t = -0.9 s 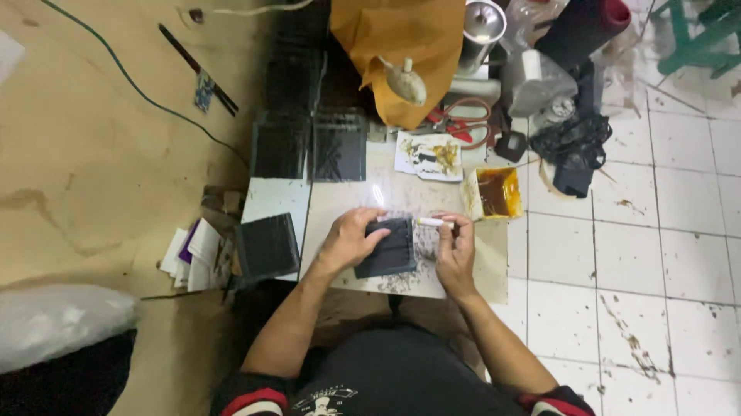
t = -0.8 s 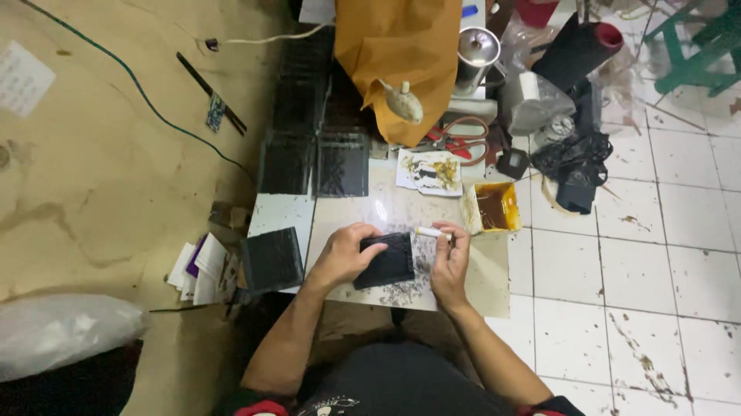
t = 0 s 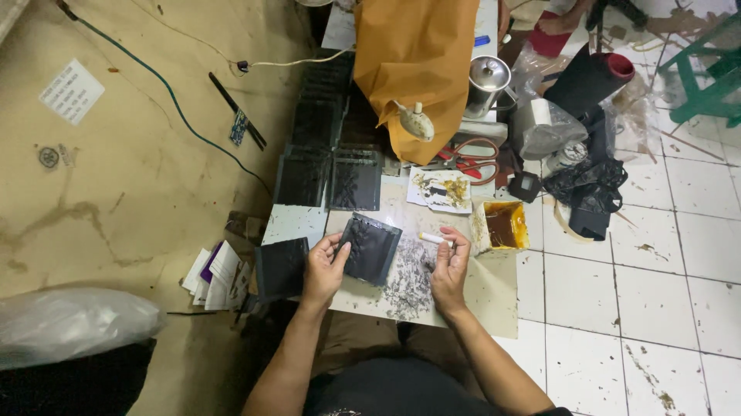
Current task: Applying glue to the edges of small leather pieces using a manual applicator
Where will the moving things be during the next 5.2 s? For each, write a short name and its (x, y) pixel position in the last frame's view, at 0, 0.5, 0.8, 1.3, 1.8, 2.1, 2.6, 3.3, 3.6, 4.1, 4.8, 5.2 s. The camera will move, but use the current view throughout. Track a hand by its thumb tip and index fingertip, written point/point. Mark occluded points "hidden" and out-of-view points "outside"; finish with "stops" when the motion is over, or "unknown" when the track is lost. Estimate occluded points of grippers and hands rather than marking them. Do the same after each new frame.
black leather piece: (369, 248) (380, 248) (381, 249) (383, 250) (381, 248) (371, 242) (279, 179) (306, 128) (306, 128) (317, 126) stops
left hand: (348, 245)/(348, 235) (359, 245)/(359, 235) (361, 245)/(361, 236) (364, 245)/(364, 236) (361, 245)/(361, 236) (355, 241)/(352, 230) (300, 183)/(293, 175) (295, 130)/(290, 124) (293, 130)/(291, 128) (298, 133)/(288, 127) (418, 272)/(424, 257) (417, 293)/(422, 270)

